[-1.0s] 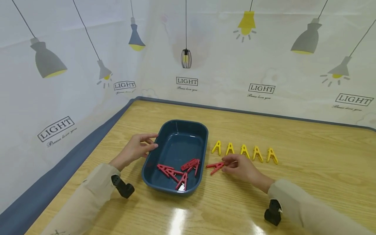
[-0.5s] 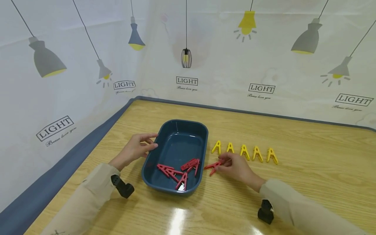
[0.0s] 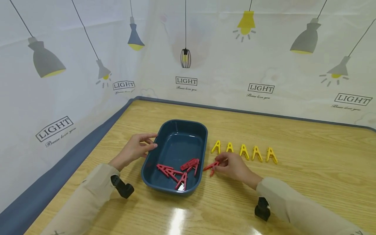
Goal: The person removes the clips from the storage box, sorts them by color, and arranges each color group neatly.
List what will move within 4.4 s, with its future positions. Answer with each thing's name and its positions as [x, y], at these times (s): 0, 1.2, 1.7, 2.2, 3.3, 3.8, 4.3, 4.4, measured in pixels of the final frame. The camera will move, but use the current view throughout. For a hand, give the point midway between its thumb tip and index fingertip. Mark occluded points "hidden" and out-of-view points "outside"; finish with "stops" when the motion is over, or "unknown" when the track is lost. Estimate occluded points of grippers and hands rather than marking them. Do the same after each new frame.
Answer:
right hand: [214, 163] [216, 161] [217, 160] [212, 148] [170, 166] [170, 170] stops

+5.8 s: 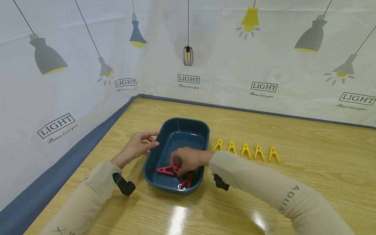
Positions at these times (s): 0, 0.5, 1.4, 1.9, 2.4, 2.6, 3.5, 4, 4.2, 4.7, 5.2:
red clothespin: [177, 172] [179, 171] [206, 140] [227, 152] [233, 163] [233, 166] stops
right hand: [176, 168] [179, 166] [204, 136] [224, 147] [230, 155] [230, 158] [229, 159] [229, 158] [230, 157] [218, 150] [187, 147]

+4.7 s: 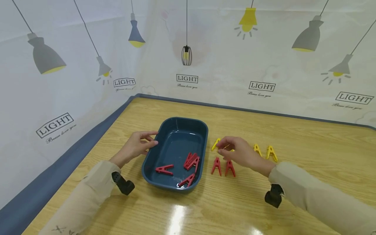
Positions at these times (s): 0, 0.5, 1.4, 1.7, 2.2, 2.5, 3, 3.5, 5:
red clothespin: [164, 170] [164, 170] [162, 169] [162, 169] [164, 171] [165, 173] [168, 177] [168, 177] [220, 144]
right hand: [216, 149] [185, 146] [164, 166] [163, 168] [163, 168] [164, 170] [167, 171] [169, 173] [218, 139]

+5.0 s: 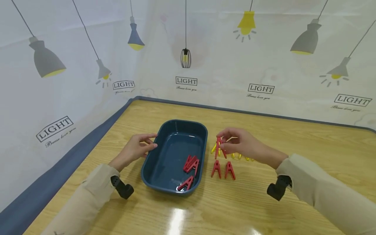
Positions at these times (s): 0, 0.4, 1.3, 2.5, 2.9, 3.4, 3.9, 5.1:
red clothespin: [220, 148] [239, 158] [245, 171] [248, 174] stops
right hand: [217, 142] [237, 152] [242, 163] [246, 158] [230, 150] [197, 154] [180, 156] [187, 165]

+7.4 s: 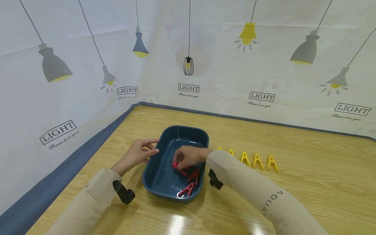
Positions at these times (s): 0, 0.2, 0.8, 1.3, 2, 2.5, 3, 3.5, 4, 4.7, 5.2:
red clothespin: [179, 168] [178, 167] [181, 162] [191, 154] [232, 150] [254, 160] [263, 173] [262, 176] [262, 177] [262, 181] [263, 182]
right hand: [178, 164] [176, 163] [179, 158] [188, 150] [228, 145] [248, 154] [257, 165] [257, 167] [256, 168] [258, 173] [259, 174]

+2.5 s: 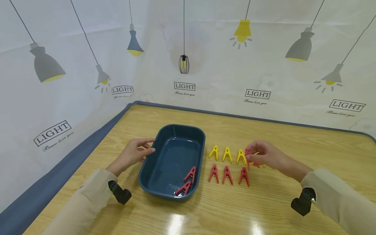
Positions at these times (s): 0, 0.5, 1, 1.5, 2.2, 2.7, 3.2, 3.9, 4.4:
red clothespin: [250, 158] [259, 170] [258, 174] [257, 174] [258, 179] [259, 179] [259, 180] [259, 180] hidden
right hand: [244, 152] [253, 162] [253, 165] [252, 165] [254, 170] [256, 172] [257, 159] [218, 151] [186, 157]

